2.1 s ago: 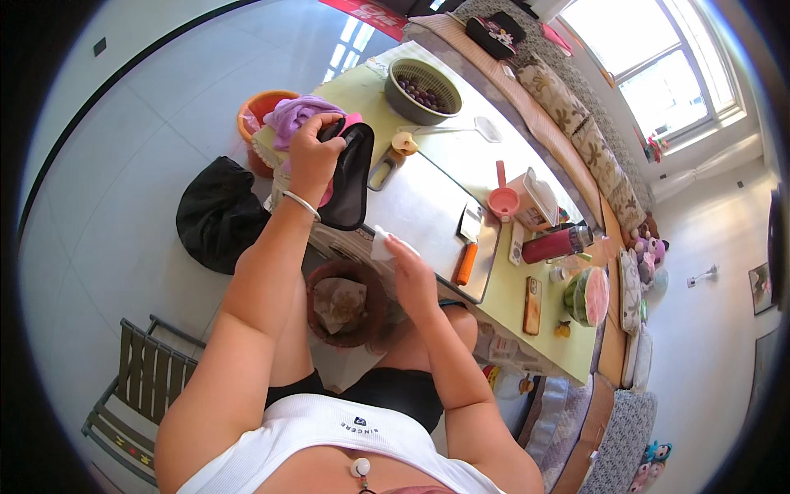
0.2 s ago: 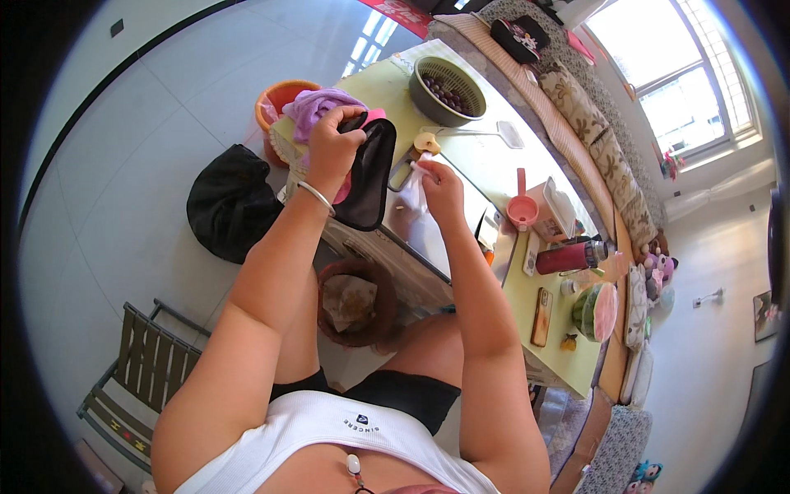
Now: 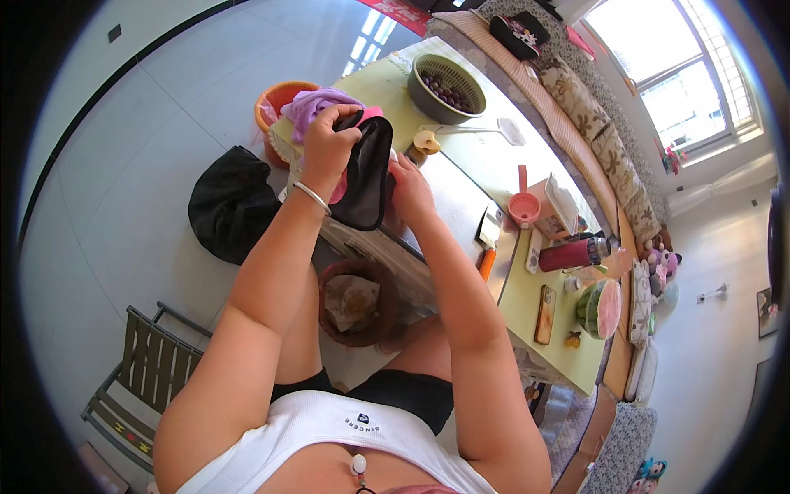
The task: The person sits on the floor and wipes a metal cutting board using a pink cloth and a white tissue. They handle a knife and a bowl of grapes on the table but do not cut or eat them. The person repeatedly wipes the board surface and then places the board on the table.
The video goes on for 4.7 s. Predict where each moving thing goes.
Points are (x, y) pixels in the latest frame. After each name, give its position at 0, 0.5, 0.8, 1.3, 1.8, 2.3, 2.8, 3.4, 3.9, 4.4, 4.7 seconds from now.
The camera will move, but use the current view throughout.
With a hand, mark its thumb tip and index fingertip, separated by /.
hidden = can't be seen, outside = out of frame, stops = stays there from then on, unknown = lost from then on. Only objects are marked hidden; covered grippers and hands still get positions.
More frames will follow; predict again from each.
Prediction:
pink and black cloth: (364, 169) (360, 170) (362, 174) (358, 172) (358, 174) (369, 178) (369, 180) (369, 178) (366, 152) (385, 154) (405, 168)
white tissue: (394, 158) (404, 182) (445, 172) (405, 239) (398, 234) (482, 275) (462, 268) (405, 280) (444, 249) (412, 268) (416, 287)
left hand: (355, 132)/(360, 111) (351, 130)/(361, 111) (357, 131)/(371, 113) (354, 129)/(366, 111) (355, 137)/(371, 118) (371, 147)/(386, 128) (375, 149)/(389, 131) (372, 144)/(387, 127) (348, 124)/(360, 93) (374, 141)/(386, 109) (381, 144)/(404, 114)
right hand: (399, 180)/(387, 159) (424, 201)/(409, 188) (438, 191)/(438, 176) (419, 267)/(403, 246) (406, 258)/(396, 245) (471, 292)/(468, 279) (441, 279)/(448, 264) (406, 289)/(400, 276) (429, 262)/(431, 243) (414, 272)/(406, 263) (410, 286)/(404, 271)

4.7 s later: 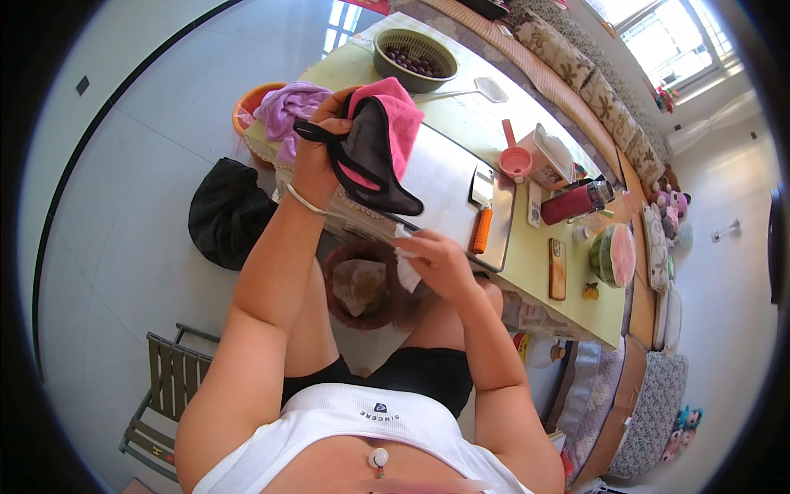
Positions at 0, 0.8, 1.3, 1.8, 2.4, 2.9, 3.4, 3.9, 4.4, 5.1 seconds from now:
pink and black cloth: (378, 142) (443, 186) (462, 210) (437, 229) (484, 112) (461, 119) stops
white tissue: (405, 257) hidden hidden (452, 183) (452, 183) (415, 178) (336, 165) hidden hidden (385, 229)
left hand: (346, 123)/(365, 89) (420, 205)/(444, 179) (450, 210)/(446, 166) (443, 201)/(444, 206) (391, 158)/(379, 143) (360, 144)/(352, 141) (358, 132)/(353, 134) (358, 126)/(351, 127) (354, 127)/(349, 127) (366, 138)/(363, 139)
right hand: (408, 259)/(399, 245) (488, 193)/(431, 183) (498, 223)/(478, 194) (474, 216)/(461, 201) (509, 122)/(504, 123) (404, 224)/(425, 184) (372, 209)/(386, 165) (387, 177)/(365, 159) (373, 167)/(362, 164) (432, 258)/(417, 245)

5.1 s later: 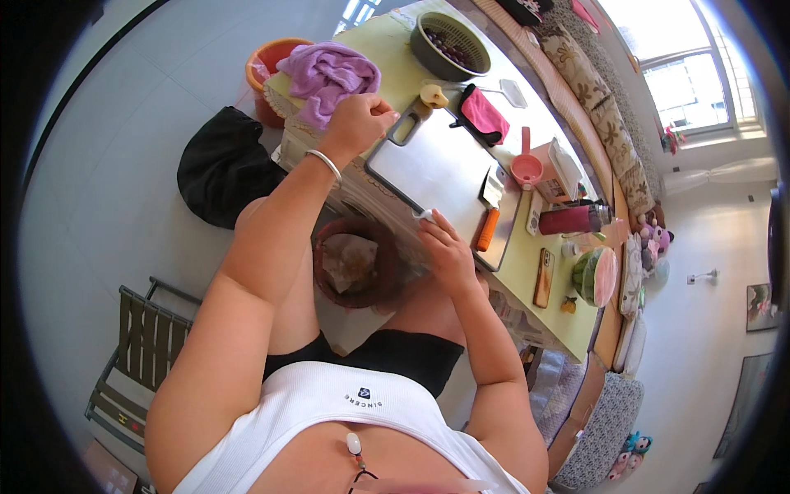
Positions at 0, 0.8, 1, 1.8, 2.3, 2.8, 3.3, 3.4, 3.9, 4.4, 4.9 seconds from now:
white tissue: (425, 216) (502, 201) (514, 188) (500, 181) (486, 139) (495, 148) (522, 180) (530, 192) (512, 227) (532, 204) (512, 254)
orange-handled knife: (491, 206) (463, 188) (458, 175) (457, 161) (436, 140) stops
left hand: (395, 114)/(389, 114) (436, 174)/(427, 162) (439, 195)/(430, 179) (434, 175)/(428, 174) (418, 150)/(407, 151) (407, 158)/(398, 153) (404, 157)/(397, 151) (405, 158)/(397, 151) (403, 160)/(397, 150) (405, 158)/(397, 149) (411, 161)/(402, 149)
right hand: (434, 247)/(422, 232) (463, 220)/(462, 202) (476, 206)/(479, 185) (487, 194)/(490, 184) (454, 157)/(461, 141) (446, 158)/(471, 144) (476, 195)/(504, 180) (478, 203)/(506, 188) (442, 263)/(471, 225) (489, 202)/(513, 196) (480, 249)/(499, 244)

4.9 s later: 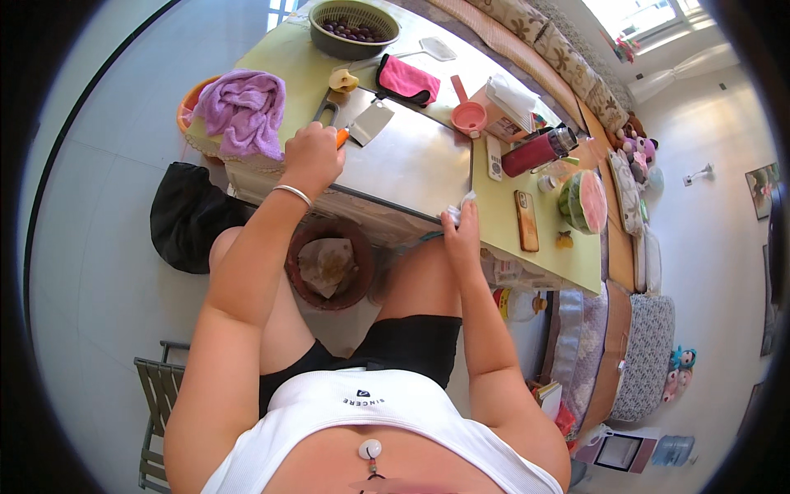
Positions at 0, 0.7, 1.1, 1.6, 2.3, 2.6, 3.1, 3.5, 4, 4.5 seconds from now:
white tissue: (460, 207) (438, 192) (335, 168) (454, 206) (456, 222) (407, 225) (433, 200) (411, 207) (400, 214) (399, 216)
left hand: (341, 150)/(328, 143) (330, 141)/(321, 139) (330, 149)/(319, 141) (333, 151)/(321, 141) (333, 150)/(319, 142) (333, 152)/(319, 143) (333, 152)/(321, 141) (333, 152)/(321, 141) (371, 172)/(373, 162) (384, 198)/(385, 192)
right hand: (444, 212)/(465, 201) (426, 218)/(434, 188) (335, 187)/(340, 156) (453, 225)/(452, 207) (462, 225)/(463, 217) (421, 230)/(414, 218) (442, 211)/(435, 197) (411, 208)/(412, 196) (418, 209)/(401, 200) (419, 211)/(397, 201)

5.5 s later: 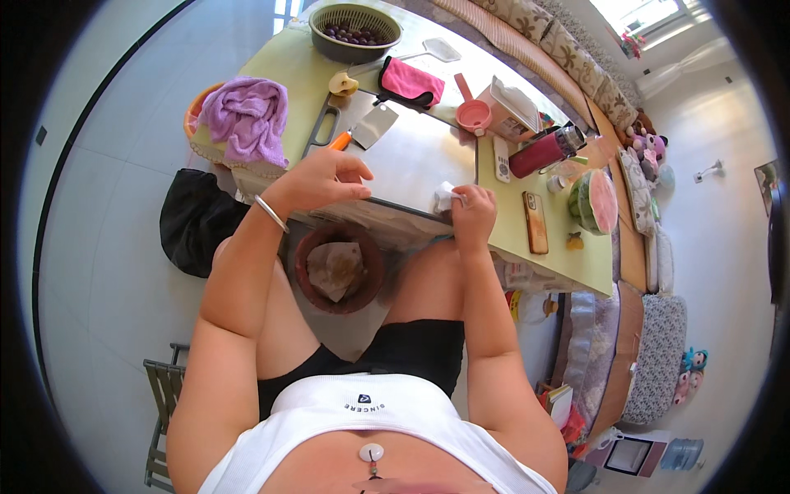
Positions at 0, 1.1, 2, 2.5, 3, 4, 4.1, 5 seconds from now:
white tissue: (444, 196) (393, 157) (355, 154) (331, 153) (319, 152) (323, 153) (313, 149) (345, 187)
orange-handled knife: (360, 131) (359, 119) (336, 77) (340, 80) (337, 79) (330, 76) (333, 79) (349, 119)
left hand: (363, 195)/(366, 182) (313, 145)/(311, 137) (304, 123)/(298, 112) (311, 125)/(304, 114) (308, 124)/(302, 113) (309, 121)/(301, 110) (308, 122)/(301, 111) (318, 145)/(310, 141)
right hand: (458, 197)/(457, 193) (385, 184)/(400, 149) (342, 150)/(358, 118) (308, 199)/(327, 152) (300, 187)/(315, 151) (309, 197)/(312, 161) (308, 185)/(315, 150) (360, 204)/(345, 188)

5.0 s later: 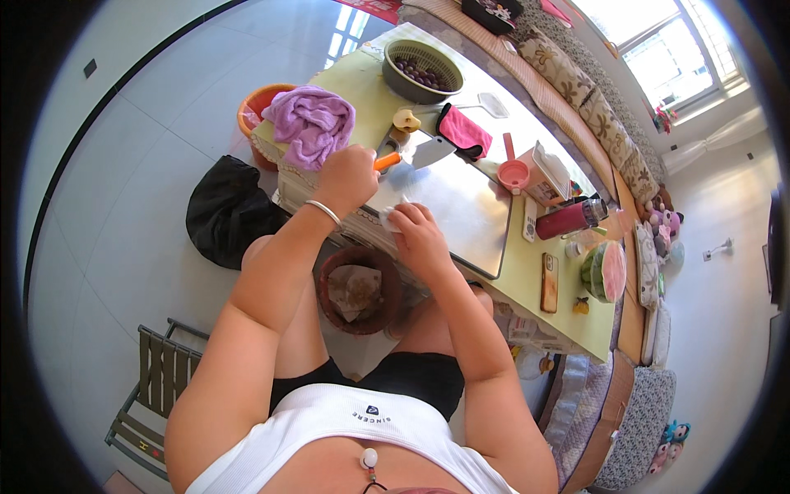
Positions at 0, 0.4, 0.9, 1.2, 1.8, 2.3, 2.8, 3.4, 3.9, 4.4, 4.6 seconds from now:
white tissue: (391, 216) (443, 237) (470, 197) (444, 153) (466, 169) (499, 197) (496, 238) (494, 253) (474, 229) (492, 213) (477, 197)
orange-handled knife: (413, 156) (401, 168) stops
left hand: (375, 171)/(368, 165) (369, 183)/(362, 177) (384, 195)/(370, 179) stops
right hand: (401, 235)/(392, 217) (447, 256)/(448, 242) (464, 208)/(475, 196) (439, 167)/(447, 157) (466, 177)/(475, 170) (499, 200)/(506, 204) (498, 246)/(500, 245) (505, 253)/(488, 249) (466, 237)/(487, 220) (468, 219)/(498, 208) (453, 205)/(484, 191)

